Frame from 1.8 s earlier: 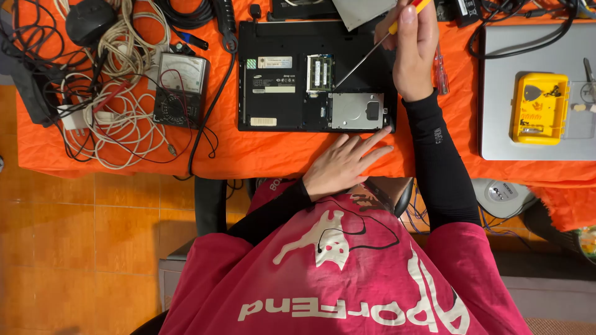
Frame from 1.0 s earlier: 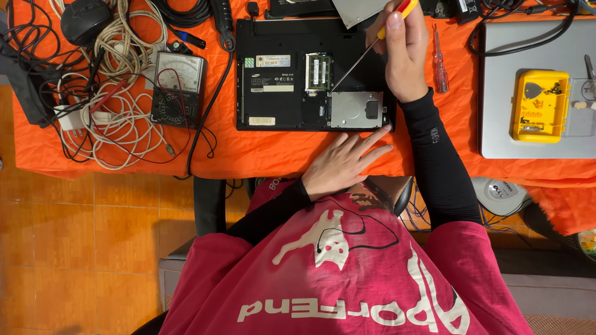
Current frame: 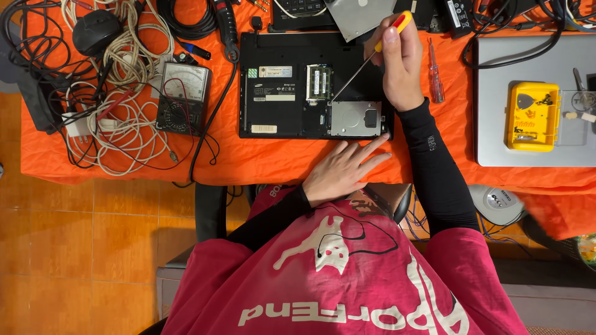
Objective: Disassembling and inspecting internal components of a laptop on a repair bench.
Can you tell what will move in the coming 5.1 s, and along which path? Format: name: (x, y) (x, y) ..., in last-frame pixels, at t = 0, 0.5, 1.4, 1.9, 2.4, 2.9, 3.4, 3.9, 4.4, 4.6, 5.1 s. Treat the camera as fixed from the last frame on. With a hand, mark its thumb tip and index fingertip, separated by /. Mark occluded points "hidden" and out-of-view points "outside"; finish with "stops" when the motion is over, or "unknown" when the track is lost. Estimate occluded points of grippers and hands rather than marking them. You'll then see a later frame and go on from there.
yellow and red screwdriver: (377, 48) (378, 49) (379, 45) (379, 46) (379, 49) (406, 36) (405, 39) (411, 54) (417, 47) (411, 48) (428, 22)
left hand: (363, 183)/(386, 151) (362, 183)/(385, 152) (363, 181)/(386, 150) (363, 182)/(386, 150) (363, 181)/(385, 150) (369, 179)/(371, 159) (294, 23)/(292, 8) (286, 28)/(286, 15) (289, 32)/(289, 19) (288, 31)/(288, 18) (308, 42)/(302, 17)
right hand: (391, 32)/(382, 37) (392, 33)/(381, 34) (393, 29)/(383, 37) (393, 30)/(382, 37) (393, 34)/(385, 36) (427, 18)/(417, 23) (422, 25)/(415, 23) (426, 44)/(428, 42) (434, 33)/(430, 36) (426, 37)/(425, 34) (447, 9)/(437, 18)

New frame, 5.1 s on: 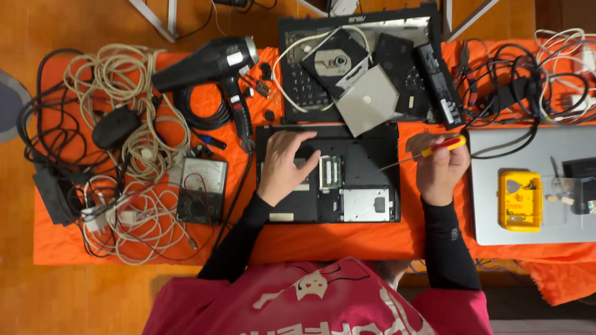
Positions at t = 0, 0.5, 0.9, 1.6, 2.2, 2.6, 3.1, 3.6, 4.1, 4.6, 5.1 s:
yellow and red screwdriver: (425, 154) (417, 170) (415, 176) (419, 176) (419, 174) (420, 179) (427, 171) (430, 184) (444, 181) (445, 179) (435, 181)
left hand: (317, 153)/(312, 134) (332, 154)/(327, 138) (325, 149)/(323, 138) (327, 154)/(328, 144) (328, 155)/(330, 145) (329, 153)/(330, 144) (326, 149)/(328, 138) (329, 152)/(332, 143) stops
right hand: (442, 151)/(431, 149) (431, 166)/(423, 161) (429, 172)/(422, 166) (437, 175)/(423, 164) (436, 176)/(422, 163) (439, 182)/(425, 170) (445, 173)/(430, 162) (449, 189)/(434, 170) (469, 187)/(448, 168) (468, 184)/(459, 148) (458, 190)/(457, 152)

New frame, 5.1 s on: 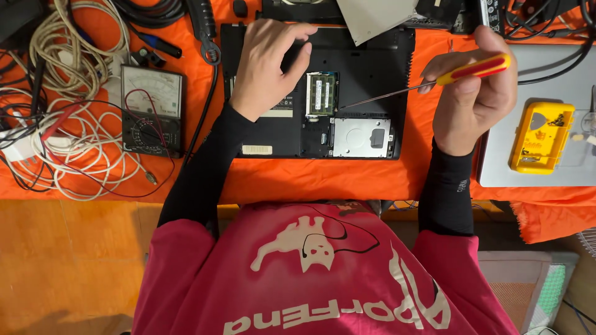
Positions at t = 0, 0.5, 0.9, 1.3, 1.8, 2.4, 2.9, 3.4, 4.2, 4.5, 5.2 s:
yellow and red screwdriver: (440, 81) (421, 93) (420, 83) (428, 74) (427, 74) (425, 78) (420, 81) (411, 89) (416, 85) (415, 86) (415, 94)
left hand: (308, 45)/(311, 31) (309, 44)/(313, 31) (310, 51)/(313, 30) (307, 53)/(310, 33) (307, 55)/(310, 35) (307, 58)/(309, 38) (305, 53)/(309, 37) (307, 55)/(311, 39) (309, 54)/(312, 35) (322, 83)/(321, 51) (321, 93)/(320, 62)
right hand: (469, 90)/(478, 38) (451, 93)/(446, 63) (449, 78)/(451, 37) (457, 72)/(457, 45) (460, 66)/(452, 60) (453, 75)/(451, 62) (443, 83)/(454, 64) (436, 88)/(436, 70) (435, 83)/(431, 75) (436, 85)/(428, 75) (438, 93)/(430, 78)

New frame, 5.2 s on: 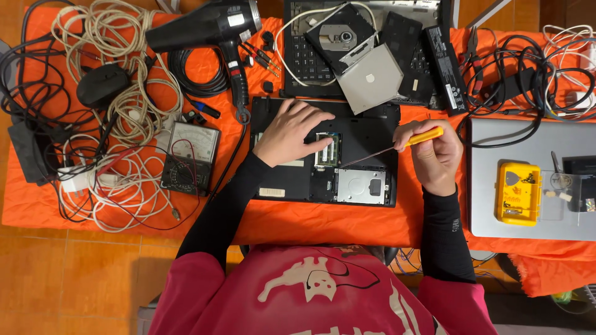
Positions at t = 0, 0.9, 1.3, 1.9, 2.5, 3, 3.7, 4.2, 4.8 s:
yellow and red screwdriver: (407, 143) (402, 143) (399, 143) (395, 146) stops
right hand: (424, 142)/(418, 132) (419, 140)/(414, 128) (416, 140)/(411, 128) (411, 143)/(405, 136) (405, 142)/(402, 132) stops

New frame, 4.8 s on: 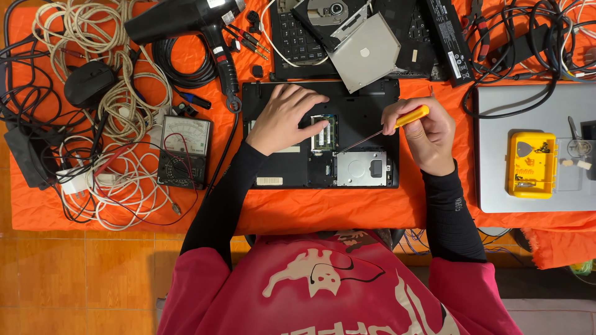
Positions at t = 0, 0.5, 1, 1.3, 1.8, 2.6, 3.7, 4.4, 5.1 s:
yellow and red screwdriver: (395, 126) (397, 124) (397, 125) (397, 124) (398, 123) (407, 115) stops
right hand: (408, 122)/(401, 111) (410, 122)/(404, 112) (410, 121)/(405, 111) (411, 120)/(405, 109) (412, 120)/(406, 108) (427, 113)/(428, 103) (436, 116)/(433, 102) stops

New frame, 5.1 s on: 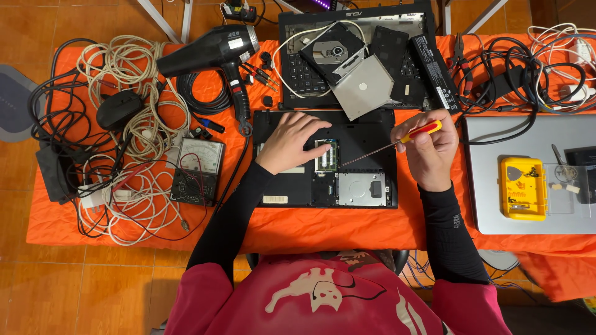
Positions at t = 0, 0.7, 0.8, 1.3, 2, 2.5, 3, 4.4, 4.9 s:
yellow and red screwdriver: (404, 140) (404, 140) (403, 140) (403, 139) (404, 138) (405, 138) (405, 141) (390, 132) (390, 132)
right hand: (422, 135)/(423, 125) (422, 134)/(422, 125) (422, 134)/(422, 126) (422, 134)/(422, 124) (422, 131)/(421, 124) (424, 131)/(423, 122) (424, 134)/(424, 122) (402, 123)/(406, 110) (401, 123)/(405, 109)

